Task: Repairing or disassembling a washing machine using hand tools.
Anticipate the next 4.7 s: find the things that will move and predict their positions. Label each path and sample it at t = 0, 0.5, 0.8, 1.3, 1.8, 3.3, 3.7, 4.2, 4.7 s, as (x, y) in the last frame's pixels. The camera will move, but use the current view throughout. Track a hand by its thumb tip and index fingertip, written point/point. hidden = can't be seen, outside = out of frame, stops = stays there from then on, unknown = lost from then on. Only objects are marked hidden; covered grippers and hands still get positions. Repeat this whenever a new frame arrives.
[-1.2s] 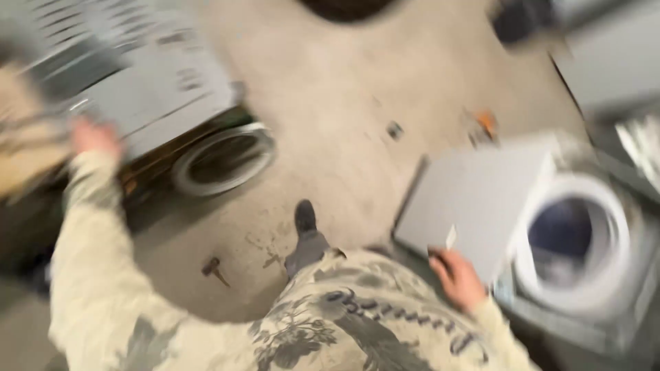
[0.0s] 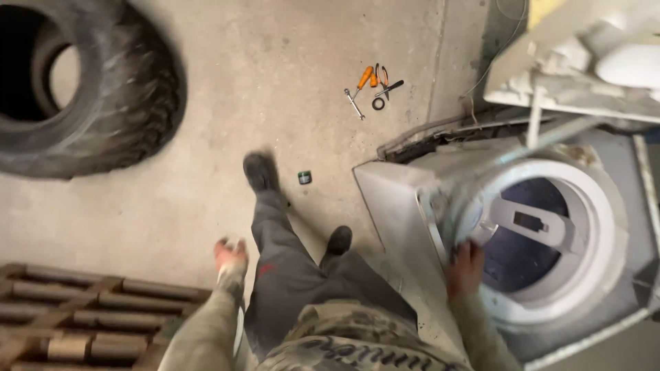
orange-handled flathead screwdriver: (362, 81) (362, 81) (349, 104) (317, 157) (436, 300) (468, 219) (472, 218) stops
left hand: (245, 240)/(227, 239) (344, 110)/(343, 111) (359, 112)/(357, 107) (299, 188)/(296, 193) (335, 263)/(352, 260) (472, 232)/(469, 197) stops

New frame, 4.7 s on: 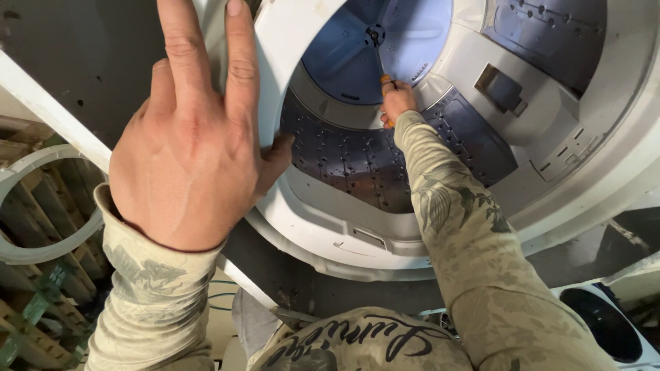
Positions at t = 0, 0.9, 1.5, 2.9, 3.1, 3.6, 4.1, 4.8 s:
orange-handled flathead screwdriver: (386, 79) (385, 77) (386, 74) (476, 224) (481, 218) (498, 227) (503, 259) (362, 207)
left hand: (273, 136)/(232, 0) (276, 143)/(235, 13) (282, 146)/(241, 25) (256, 113)/(216, 15) (260, 113)/(221, 3) (278, 189)/(245, 146) (325, 355)/(281, 356) (340, 288)/(315, 265)
right hand: (384, 78)/(381, 88) (381, 72)/(380, 90) (385, 69)/(382, 85) (475, 251)/(503, 237) (478, 249)/(509, 234) (486, 261)/(522, 248) (481, 285)/(525, 270) (351, 254)/(372, 221)

